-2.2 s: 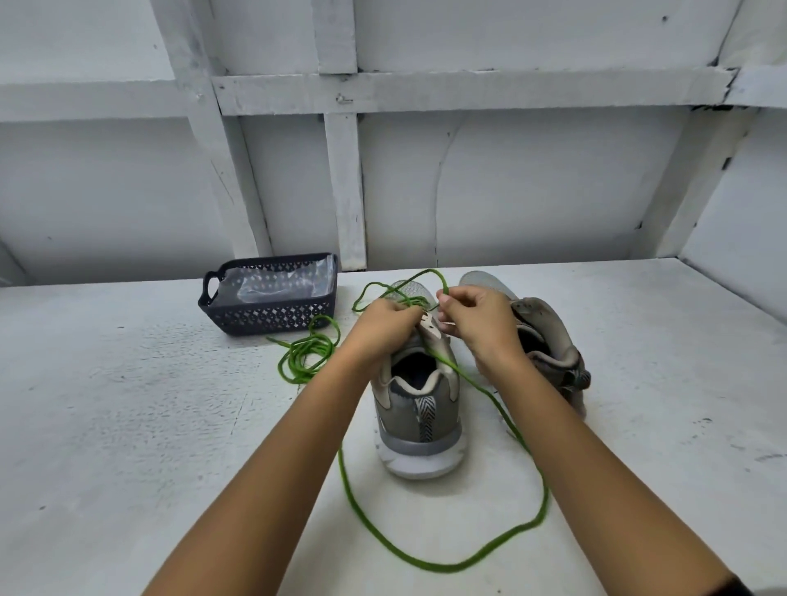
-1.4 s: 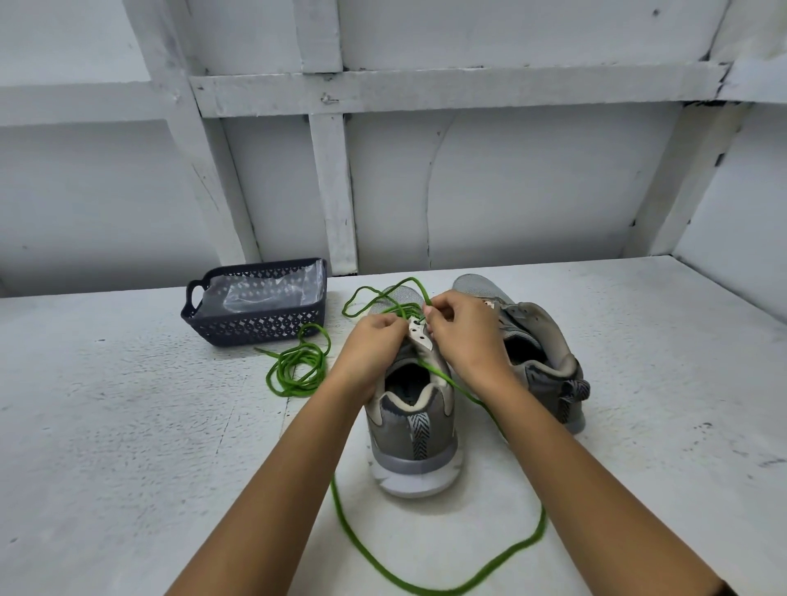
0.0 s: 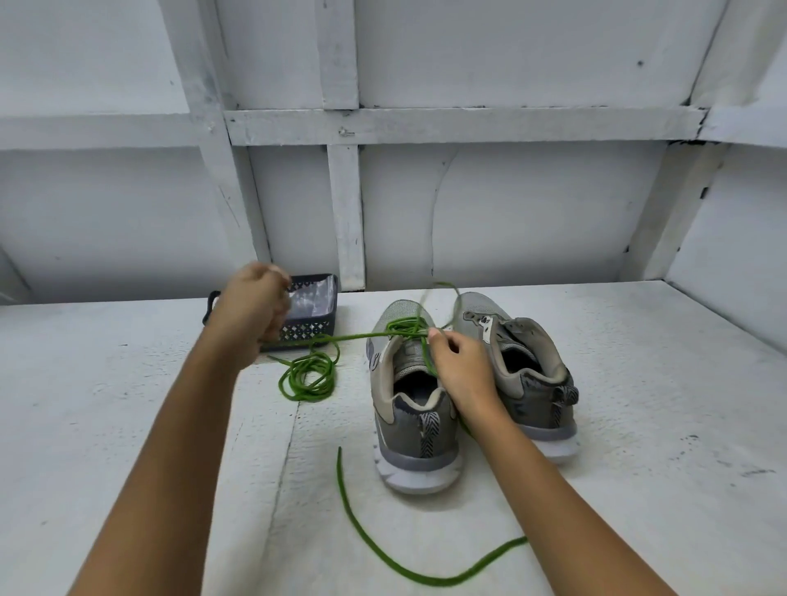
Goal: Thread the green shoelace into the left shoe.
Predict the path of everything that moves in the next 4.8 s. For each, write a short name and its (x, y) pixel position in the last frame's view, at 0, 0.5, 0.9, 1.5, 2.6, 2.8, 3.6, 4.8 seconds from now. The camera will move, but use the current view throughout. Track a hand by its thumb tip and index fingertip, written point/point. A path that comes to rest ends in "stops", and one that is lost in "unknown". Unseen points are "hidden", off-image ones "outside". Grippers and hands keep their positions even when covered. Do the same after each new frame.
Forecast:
green shoelace: (400, 332) (430, 330) (397, 305) (408, 319) (409, 335) (392, 333) (406, 313) (388, 323)
left hand: (280, 275)/(294, 281) (425, 327)/(417, 342) (343, 259)/(351, 278) (385, 275)/(390, 308) (391, 265)/(390, 278) (379, 262)/(375, 271) (348, 254)/(358, 253) (369, 331)/(370, 326)
right hand: (431, 326)/(435, 354) (435, 326)/(425, 349) (436, 324)/(443, 358) (408, 305)/(408, 315) (406, 336)/(419, 354) (390, 321)/(372, 345) (388, 270)/(374, 313) (381, 329)/(411, 343)

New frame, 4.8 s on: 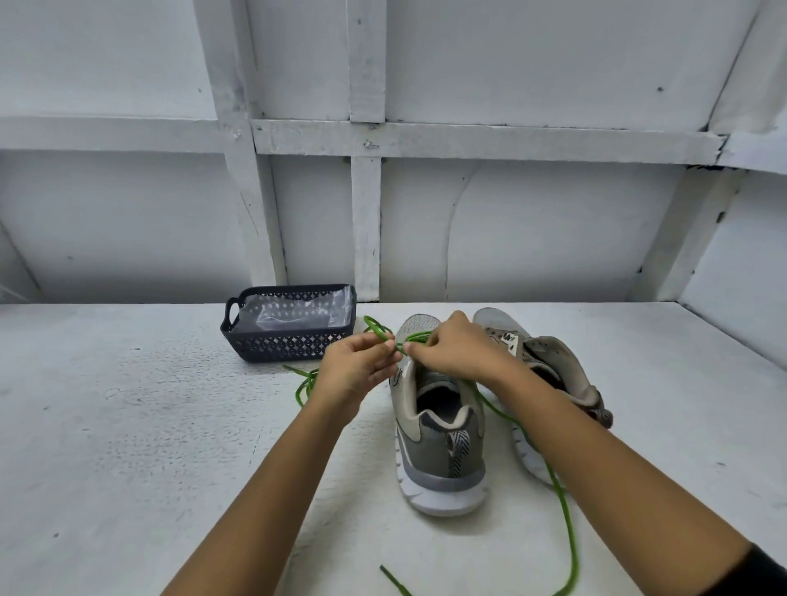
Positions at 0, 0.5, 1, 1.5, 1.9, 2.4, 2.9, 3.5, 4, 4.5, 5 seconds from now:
green shoelace: (412, 338) (408, 338) (410, 338) (413, 339) (418, 339) (419, 338) (417, 340) (443, 354) (442, 348) (418, 343) (454, 351)
left hand: (392, 345)/(394, 340) (401, 345)/(402, 343) (405, 343)/(407, 340) (405, 342)/(407, 340) (410, 343)/(414, 338) (412, 348)/(414, 347) (416, 368)/(424, 368) (410, 356)/(420, 384) (407, 353)/(420, 374) stops
right hand: (404, 344)/(435, 359) (423, 356)/(417, 365) (420, 357)/(415, 360) (419, 358)/(416, 360) (421, 357)/(418, 360) (429, 356)/(416, 368) (423, 353)/(422, 364) (460, 318)/(452, 333) (466, 302)/(472, 316) (418, 357)/(419, 353) (477, 330)/(487, 352)

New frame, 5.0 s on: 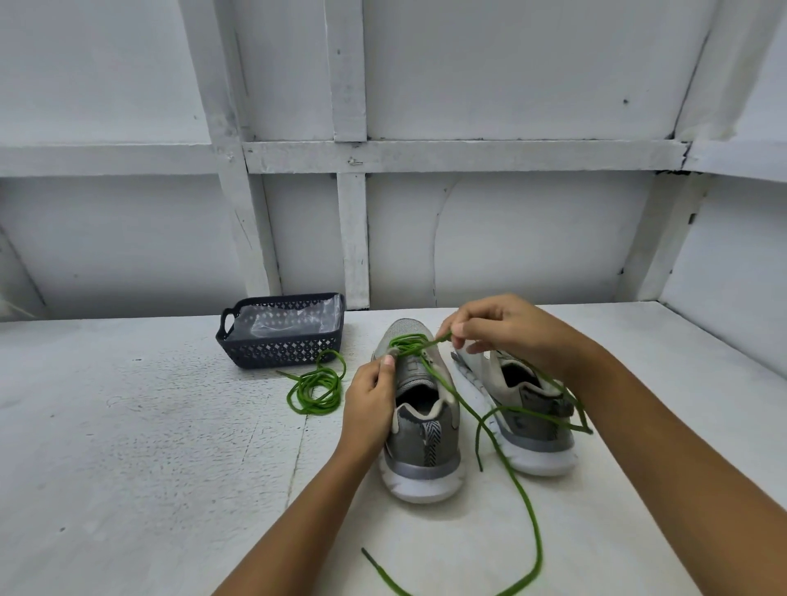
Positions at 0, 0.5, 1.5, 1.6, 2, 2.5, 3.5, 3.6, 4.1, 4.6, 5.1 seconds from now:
green shoelace: (424, 348) (442, 326) (421, 339) (431, 363) (421, 342) (420, 340) (421, 338) (422, 338) (411, 351) (427, 348) (407, 340)
left hand: (388, 354)/(403, 374) (460, 337)/(486, 345) (411, 305)/(407, 331) (432, 324)/(414, 360) (434, 355)/(427, 370) (421, 354)/(426, 368) (422, 354)/(425, 360) (419, 347)/(421, 351) (295, 295)/(310, 313) (431, 340)/(426, 347) (320, 281)/(328, 296)
right hand: (445, 328)/(452, 348) (421, 239)/(416, 220) (450, 316)/(447, 316) (453, 314)/(450, 317) (442, 335)/(440, 332) (436, 339)/(438, 337) (428, 344)/(432, 359) (434, 343)/(432, 359) (441, 340)/(436, 367) (446, 340)/(446, 370) (443, 339)/(443, 373)

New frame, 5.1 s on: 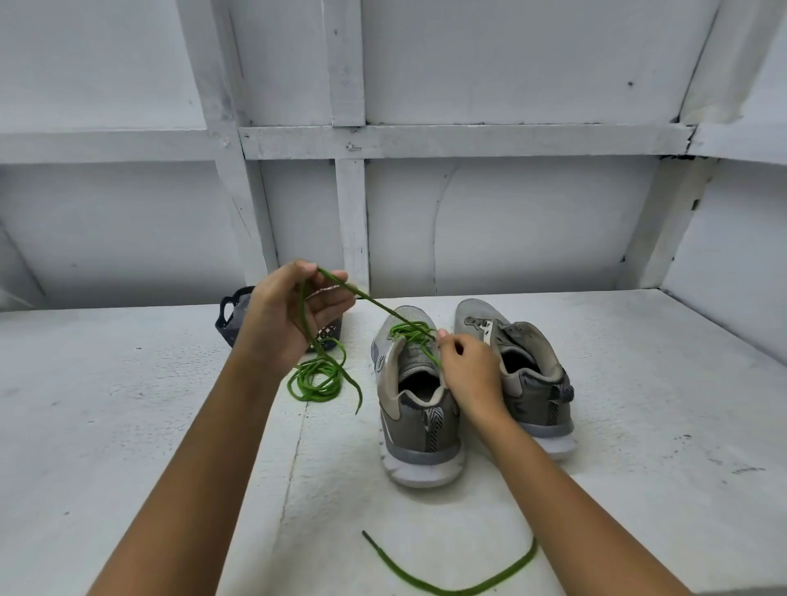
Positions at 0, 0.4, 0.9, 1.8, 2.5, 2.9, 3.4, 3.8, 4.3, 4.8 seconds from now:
green shoelace: (406, 326) (413, 334) (459, 366) (409, 331) (397, 331) (394, 330) (396, 329) (401, 329) (403, 330) (422, 348)
left hand: (318, 267)/(326, 281) (377, 278)/(392, 303) (429, 355)/(437, 340) (377, 288)/(407, 300) (352, 317)/(361, 310) (375, 335)/(380, 330) (389, 337)/(397, 337) (393, 336)/(401, 335) (399, 348)/(398, 370) (387, 346)/(399, 344)
right hand: (443, 326)/(443, 360) (413, 321)/(411, 329) (467, 320)/(438, 327) (404, 224)/(394, 236) (385, 300)/(391, 320) (400, 333)/(410, 355) (413, 344)/(417, 364) (412, 339)/(412, 365) (413, 340)/(409, 351) (441, 305)/(442, 335)

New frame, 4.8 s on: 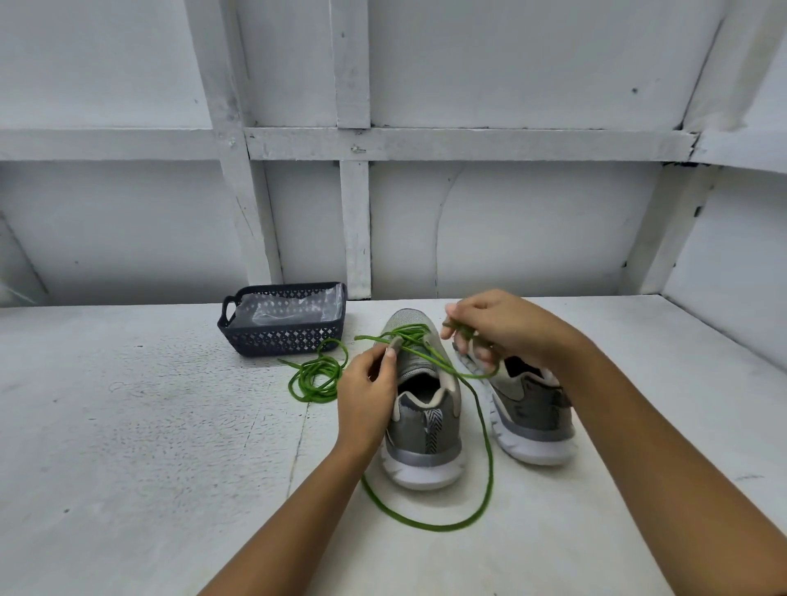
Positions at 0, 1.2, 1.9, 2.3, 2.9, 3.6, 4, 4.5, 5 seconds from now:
green shoelace: (424, 350) (431, 346) (458, 328) (430, 323) (437, 337) (437, 331) (437, 333) (436, 332) (418, 337)
left hand: (389, 348)/(401, 346) (395, 342)/(390, 347) (459, 334)/(469, 344) (419, 283)/(426, 291) (454, 344)/(432, 367) (445, 351)/(438, 360) (423, 351)/(417, 337) (431, 346)/(433, 347) (298, 292)/(308, 298)
right hand: (444, 308)/(445, 338) (457, 280)/(461, 296) (459, 234)/(452, 234) (431, 326)/(421, 333) (457, 336)/(462, 323) (445, 342)/(451, 346) (446, 346)/(452, 354) (438, 340)/(437, 352) (442, 339)/(439, 354)

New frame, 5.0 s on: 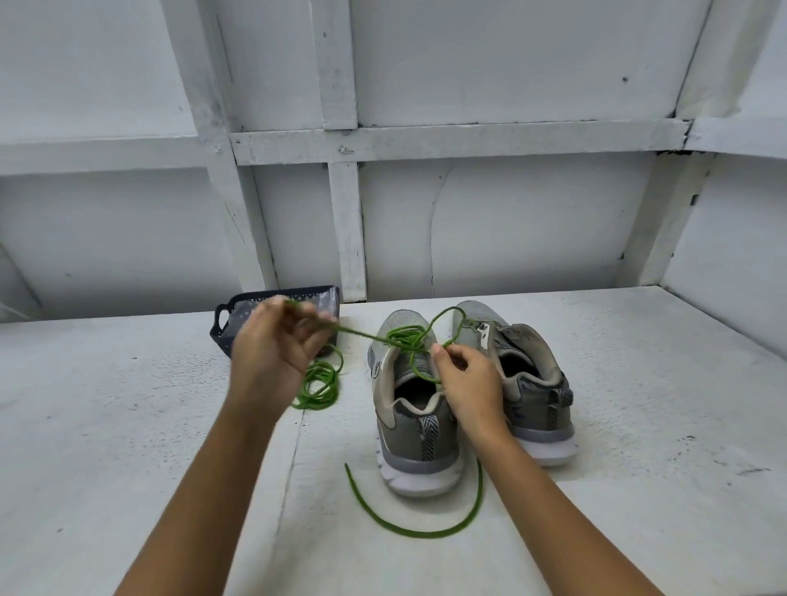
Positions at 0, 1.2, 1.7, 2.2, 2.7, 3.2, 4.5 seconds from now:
green shoelace: (409, 340) (410, 350) (444, 372) (410, 340) (406, 338) (384, 335) (391, 337)
left hand: (286, 299)/(295, 305) (426, 364)/(430, 379) (427, 360)/(429, 357) (381, 297)/(380, 294) (384, 368)/(397, 357) (351, 316)/(349, 311) (380, 347)/(388, 346)
right hand: (435, 341)/(433, 356) (433, 357)/(408, 351) (478, 343)/(468, 370) (389, 281)/(385, 307) (412, 226)/(400, 234) (365, 312)/(372, 334) (398, 349)/(399, 366)

